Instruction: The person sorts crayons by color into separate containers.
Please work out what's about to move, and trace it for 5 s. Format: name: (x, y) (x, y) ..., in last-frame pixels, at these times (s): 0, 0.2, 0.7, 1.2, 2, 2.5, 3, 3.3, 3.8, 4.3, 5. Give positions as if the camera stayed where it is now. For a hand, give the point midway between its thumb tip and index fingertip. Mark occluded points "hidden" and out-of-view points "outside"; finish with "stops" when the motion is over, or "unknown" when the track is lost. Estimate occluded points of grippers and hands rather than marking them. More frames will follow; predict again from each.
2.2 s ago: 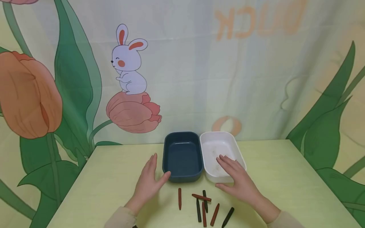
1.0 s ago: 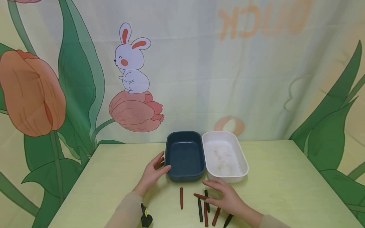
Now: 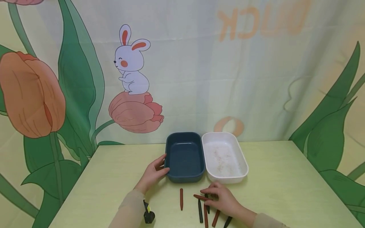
reddish-brown crayon: (203, 198) (203, 198) (203, 197) (202, 193) (200, 178) (194, 170) (192, 162) (189, 158) (187, 155) (185, 166) (185, 166)
right hand: (201, 191) (201, 191) (202, 190) (202, 187) (199, 172) (194, 166) (191, 158) (189, 155) (188, 152) (187, 148) (189, 153)

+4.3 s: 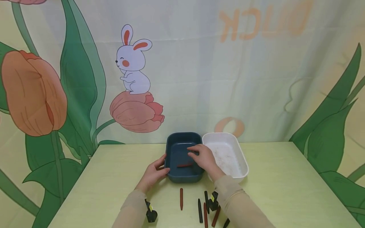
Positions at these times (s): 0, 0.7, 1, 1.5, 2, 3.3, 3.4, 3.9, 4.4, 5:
right hand: (187, 148) (190, 153) (193, 158) (198, 168) (205, 179) (213, 204) (212, 205) (212, 208) (214, 208) (212, 205)

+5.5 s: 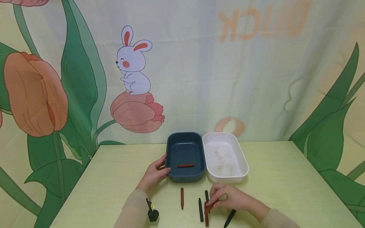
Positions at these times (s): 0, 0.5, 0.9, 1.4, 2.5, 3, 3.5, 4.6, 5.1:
reddish-brown crayon: (211, 206) (207, 198) (203, 189) (198, 182) (187, 164) (187, 159) (187, 155) (186, 152) (186, 152)
right hand: (208, 198) (205, 190) (201, 183) (197, 177) (187, 161) (186, 155) (187, 153) (189, 147) (192, 154)

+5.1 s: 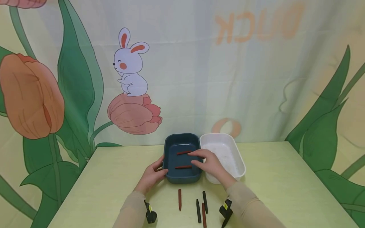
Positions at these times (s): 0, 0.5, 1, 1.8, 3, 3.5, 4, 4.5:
reddish-brown crayon: (204, 215) (204, 215) (204, 215) (204, 215) (204, 218) (201, 211) (199, 198) (195, 188)
right hand: (190, 155) (193, 168) (197, 186) (201, 206) (201, 210) (199, 202) (197, 192) (194, 184)

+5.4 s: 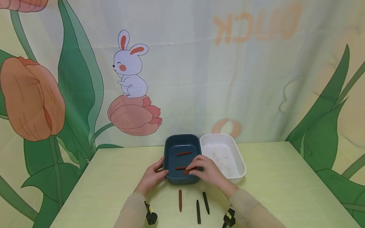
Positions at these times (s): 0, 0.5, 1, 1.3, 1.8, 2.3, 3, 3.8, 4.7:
reddish-brown crayon: (190, 170) (187, 162) (184, 159) (184, 160) (185, 160) (182, 168) stops
right hand: (187, 167) (184, 160) (182, 157) (181, 158) (181, 158) (182, 158) (178, 177) (177, 195) (178, 197)

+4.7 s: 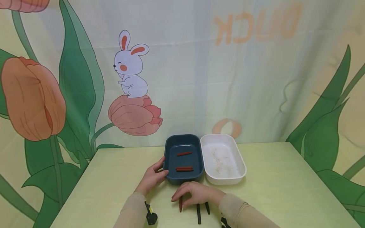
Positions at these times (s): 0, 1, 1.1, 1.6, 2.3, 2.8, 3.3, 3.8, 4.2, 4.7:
reddish-brown crayon: (181, 202) (180, 211) (180, 211) (179, 210) (179, 191) (183, 176) (185, 167) (185, 161) (185, 159) (186, 156)
right hand: (178, 197) (178, 203) (179, 204) (178, 203) (178, 186) (182, 171) (183, 162) (184, 157) (184, 155) (184, 152)

